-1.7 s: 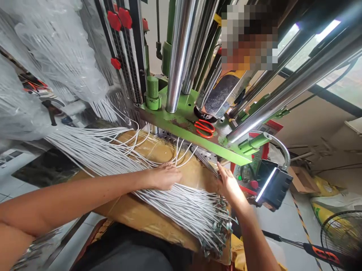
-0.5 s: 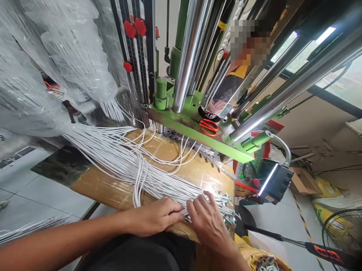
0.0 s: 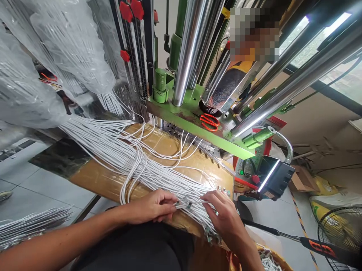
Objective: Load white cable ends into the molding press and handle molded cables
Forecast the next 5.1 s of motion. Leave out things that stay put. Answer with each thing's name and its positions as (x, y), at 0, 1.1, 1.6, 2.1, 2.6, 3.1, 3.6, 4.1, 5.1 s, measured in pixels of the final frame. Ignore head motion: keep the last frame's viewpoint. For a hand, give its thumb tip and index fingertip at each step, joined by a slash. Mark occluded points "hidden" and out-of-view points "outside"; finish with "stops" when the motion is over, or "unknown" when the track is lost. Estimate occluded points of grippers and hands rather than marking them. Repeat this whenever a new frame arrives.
long metal fixture bar: (216, 160) (213, 162) (204, 170) (194, 180) (195, 179) (194, 178) stops
small bunch of white cables: (173, 203) (168, 191) (175, 200) (176, 194) (175, 182) (178, 185) (180, 183) (176, 174) (179, 176)
left hand: (181, 209)/(175, 215) (182, 193)/(183, 192) (181, 200)/(194, 202) (186, 196)/(193, 197) (189, 183)/(184, 176) (188, 184)/(193, 186) (189, 180)/(196, 183) (189, 167)/(187, 166) (189, 168)/(190, 164)
right hand: (202, 203)/(196, 199) (223, 176)/(219, 173) unknown

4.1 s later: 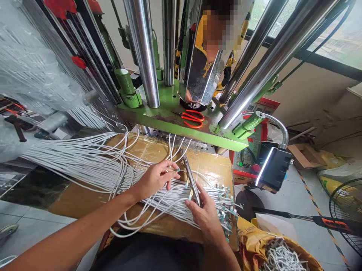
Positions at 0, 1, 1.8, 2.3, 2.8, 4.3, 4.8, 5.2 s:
long metal fixture bar: (191, 181) (190, 180) (198, 182) (199, 183) stops
small bunch of white cables: (176, 149) (176, 149) (176, 149) (176, 149) (176, 149) (177, 136) (174, 134) (185, 141)
small bunch of white cables: (169, 181) (172, 181) (180, 180) stops
left hand: (177, 172)/(177, 170) (179, 172)/(182, 167) (187, 172)/(192, 174) unknown
right hand: (187, 199)/(193, 182) (187, 199)/(191, 181) (197, 206)/(201, 186) unknown

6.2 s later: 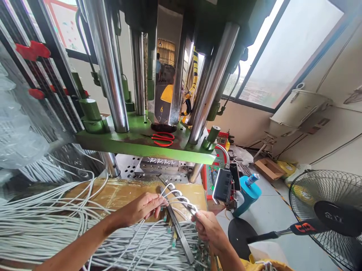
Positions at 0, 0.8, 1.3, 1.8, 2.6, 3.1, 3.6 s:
long metal fixture bar: (180, 232) (180, 232) (180, 232) (176, 214) (163, 168) hidden hidden
long metal fixture bar: (178, 196) (184, 199) (188, 200) stops
small bunch of white cables: (167, 196) (104, 189) (67, 159) hidden hidden hidden hidden
small bunch of white cables: (156, 233) (156, 233) (156, 233) (154, 227) (159, 187) (157, 179) (158, 180)
left hand: (165, 198)/(161, 215) (106, 198)/(110, 211) (83, 153)/(87, 152) (94, 181)/(92, 182) (150, 170)/(147, 161) (151, 161)/(149, 159) (153, 161)/(151, 159)

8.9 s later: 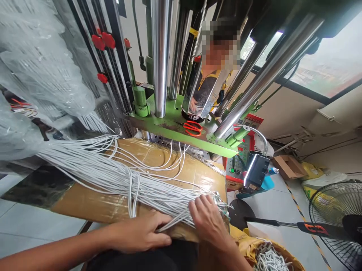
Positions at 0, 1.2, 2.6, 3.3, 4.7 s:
long metal fixture bar: (205, 163) (199, 168) (191, 183) (191, 184) (193, 182)
small bunch of white cables: (176, 219) hidden (177, 212) (176, 211) (177, 198)
right hand: (196, 209)/(194, 212) (213, 184)/(210, 184) (191, 206)/(190, 188) (190, 205)/(191, 188) (187, 205)/(191, 189)

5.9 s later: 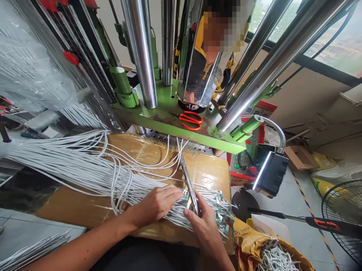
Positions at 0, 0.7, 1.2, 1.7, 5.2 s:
small bunch of white cables: (176, 151) (176, 151) (176, 151) (176, 151) (174, 132)
small bunch of white cables: (174, 200) (172, 191) (172, 189) (171, 185) (174, 181)
left hand: (176, 200)/(184, 198) (175, 186)/(181, 189) (173, 183)/(182, 185) (179, 176)/(181, 170) (174, 129)/(176, 134)
right hand: (186, 209)/(191, 186) (186, 209)/(188, 189) (186, 209)/(189, 188) (187, 208)/(190, 187) (202, 125)/(202, 133)

